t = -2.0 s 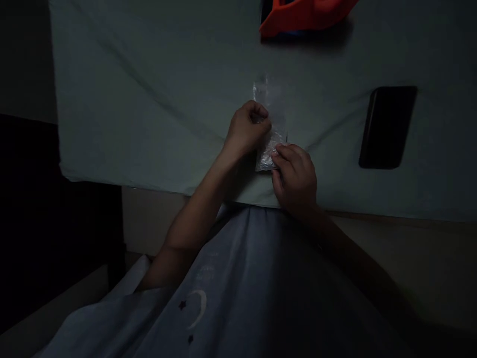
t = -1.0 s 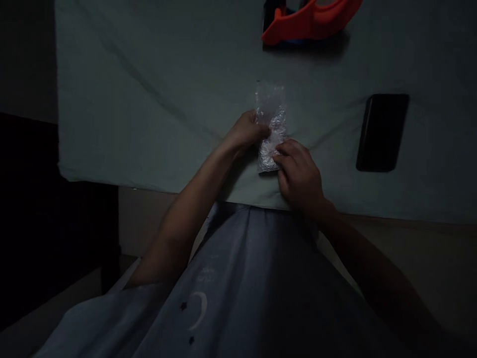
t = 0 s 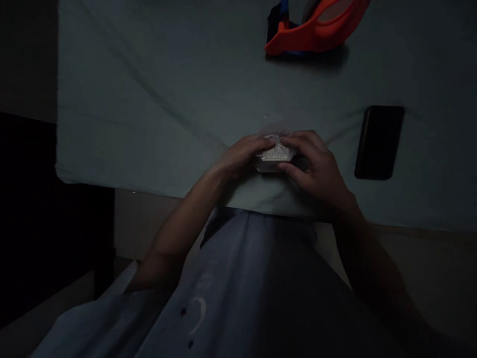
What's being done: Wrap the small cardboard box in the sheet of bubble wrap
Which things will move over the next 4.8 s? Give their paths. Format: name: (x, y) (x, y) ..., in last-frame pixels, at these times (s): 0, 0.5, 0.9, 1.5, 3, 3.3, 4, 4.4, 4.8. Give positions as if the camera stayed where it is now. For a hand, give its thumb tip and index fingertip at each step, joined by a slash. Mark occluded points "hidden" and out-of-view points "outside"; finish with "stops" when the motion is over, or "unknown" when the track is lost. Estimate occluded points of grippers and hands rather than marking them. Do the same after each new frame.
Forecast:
small cardboard box with red logo: (275, 154) (277, 167) (274, 172) (271, 175) (271, 164) (270, 174) (280, 161) (270, 169) (277, 160)
clear bubble wrap sheet: (275, 147) (277, 166) (274, 170) (271, 172) (272, 162) (270, 173) (284, 154) (280, 140) (279, 149)
left hand: (277, 138)/(279, 145) (284, 177)/(286, 156) (283, 172)/(284, 157) (282, 169)/(279, 162) (273, 165)/(268, 142) (270, 167)/(271, 158) (279, 177)/(277, 139) (270, 173)/(273, 157) (258, 175)/(258, 161)
right hand: (278, 165)/(277, 141) (295, 151)/(301, 126) (286, 168)/(283, 172) (286, 191)/(274, 185) (290, 160)/(279, 153) (286, 170)/(275, 167) (321, 127)/(316, 122) (275, 170)/(279, 156) (296, 168)/(296, 158)

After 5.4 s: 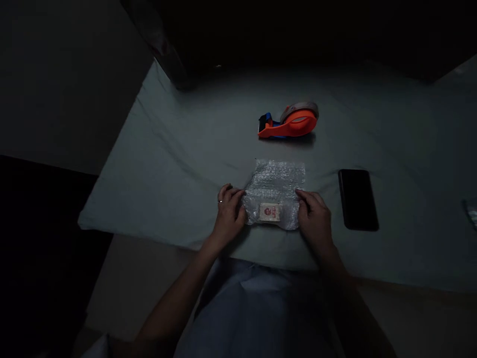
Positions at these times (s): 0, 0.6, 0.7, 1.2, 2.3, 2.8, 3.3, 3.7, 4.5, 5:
small cardboard box with red logo: (270, 212) (270, 212) (270, 212) (270, 212) (278, 207) (272, 204) (272, 204) (272, 203) (275, 230) (275, 230)
clear bubble wrap sheet: (274, 194) (267, 203) (266, 204) (267, 202) (269, 200) (269, 198) (271, 184) (269, 184) (273, 205) (273, 205)
left hand: (242, 208)/(247, 194) (249, 247)/(249, 250) (256, 249)/(263, 244) (274, 261)/(285, 253) (277, 252)/(285, 244) (272, 241)/(277, 236) (260, 201)/(260, 201) (263, 197)/(262, 198) (248, 223)/(239, 223) (248, 221)/(240, 226)
right hand: (302, 202)/(293, 193) (301, 236)/(300, 214) (304, 232)/(301, 209) (283, 224)/(277, 217) (287, 216)/(286, 212) (279, 236)/(284, 221) (295, 203)/(292, 207) (278, 218)/(270, 209) (283, 237)/(272, 232) (281, 237)/(271, 230)

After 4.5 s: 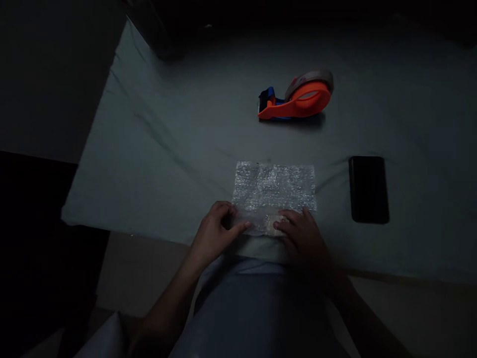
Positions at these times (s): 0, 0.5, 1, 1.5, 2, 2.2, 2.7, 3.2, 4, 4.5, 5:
clear bubble wrap sheet: (274, 198) (275, 198) (288, 198) (288, 202) (287, 201) (278, 201) (272, 200) (275, 196) (273, 199) (273, 194) (270, 196)
left hand: (247, 219)/(237, 218) (247, 216)/(238, 222) (270, 223)/(278, 202) (272, 234)/(280, 230) (275, 234)/(282, 230) (276, 234)/(282, 229) (275, 243)/(283, 234) (276, 237)/(280, 228) (275, 200)/(274, 180) (278, 184)/(267, 177) (262, 191)/(258, 187)
right hand: (285, 233)/(273, 228) (283, 233)/(272, 225) (285, 237)/(278, 228) (308, 239)/(316, 219) (295, 223)/(306, 207) (286, 224)/(295, 208) (290, 238)/(291, 210) (284, 242)/(279, 225) (285, 237)/(273, 225) (285, 229)/(273, 218) (285, 230)/(271, 217)

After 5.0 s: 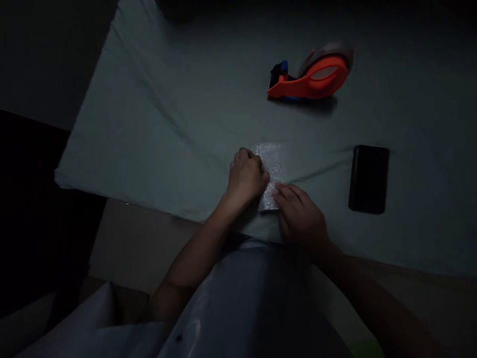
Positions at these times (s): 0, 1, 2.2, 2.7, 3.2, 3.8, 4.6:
small cardboard box with red logo: (271, 200) (280, 199) (274, 214) (268, 206) (270, 185) (270, 187) (275, 187)
clear bubble wrap sheet: (271, 176) (280, 191) (275, 212) (267, 203) (269, 183) (270, 185) (280, 179)
left hand: (263, 171)/(259, 167) (273, 171)/(276, 181) (284, 231)/(285, 201) (275, 213)/(275, 190) (258, 194)/(267, 164) (271, 198)/(270, 172) (274, 203)/(273, 165)
right hand: (282, 208)/(270, 195) (278, 210)/(281, 184) (293, 206)/(290, 200) (279, 218)/(268, 211) (310, 207)/(309, 194) (295, 196)/(279, 187) (305, 164)/(301, 156)

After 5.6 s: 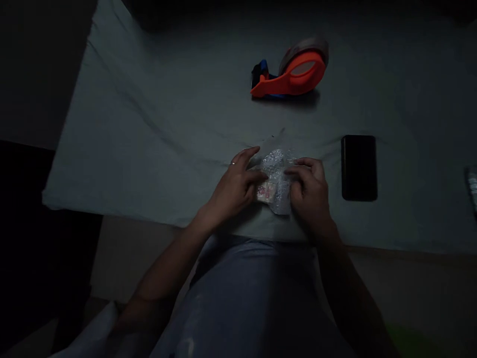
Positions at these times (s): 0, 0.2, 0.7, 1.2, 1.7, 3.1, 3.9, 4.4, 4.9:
small cardboard box with red logo: (265, 192) (265, 192) (265, 192) (265, 192) (262, 192) (260, 183) (266, 183) stops
clear bubble wrap sheet: (274, 175) (271, 175) (263, 169) (261, 184) (250, 182) (250, 175) (261, 159) (262, 155) (257, 158)
left hand: (251, 180)/(265, 177) (248, 167)/(251, 160) (244, 160)/(247, 155) (237, 215)/(235, 219) (269, 244)/(280, 236) (266, 229)/(279, 219) (257, 175)/(256, 175) (246, 171)/(246, 165) (225, 178)/(218, 178)
right hand: (297, 181)/(285, 173) (298, 180)/(288, 158) (291, 171)/(287, 152) (280, 214)/(287, 183) (267, 202)/(263, 182) (270, 193)/(265, 170) (283, 182)/(279, 179) (266, 195)/(254, 183) (267, 192)/(254, 183)

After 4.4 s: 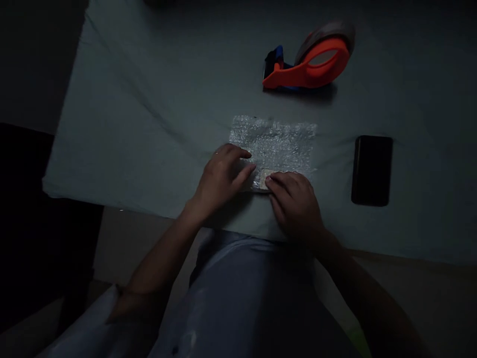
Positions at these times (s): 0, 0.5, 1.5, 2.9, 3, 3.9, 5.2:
clear bubble wrap sheet: (272, 153) (266, 155) (274, 156) (284, 156) (284, 158) (273, 158) (274, 161)
left hand: (254, 169)/(254, 162) (231, 174)/(223, 174) (239, 172)/(241, 170) (275, 194)/(278, 188) (277, 195)/(280, 189) (273, 195)/(276, 190) (273, 149)/(271, 147)
right hand: (273, 195)/(262, 182) (274, 192)/(261, 181) (275, 192)/(260, 180) (289, 182)/(308, 164) (291, 181)/(307, 162) (288, 204)/(284, 184) (282, 197)/(270, 187)

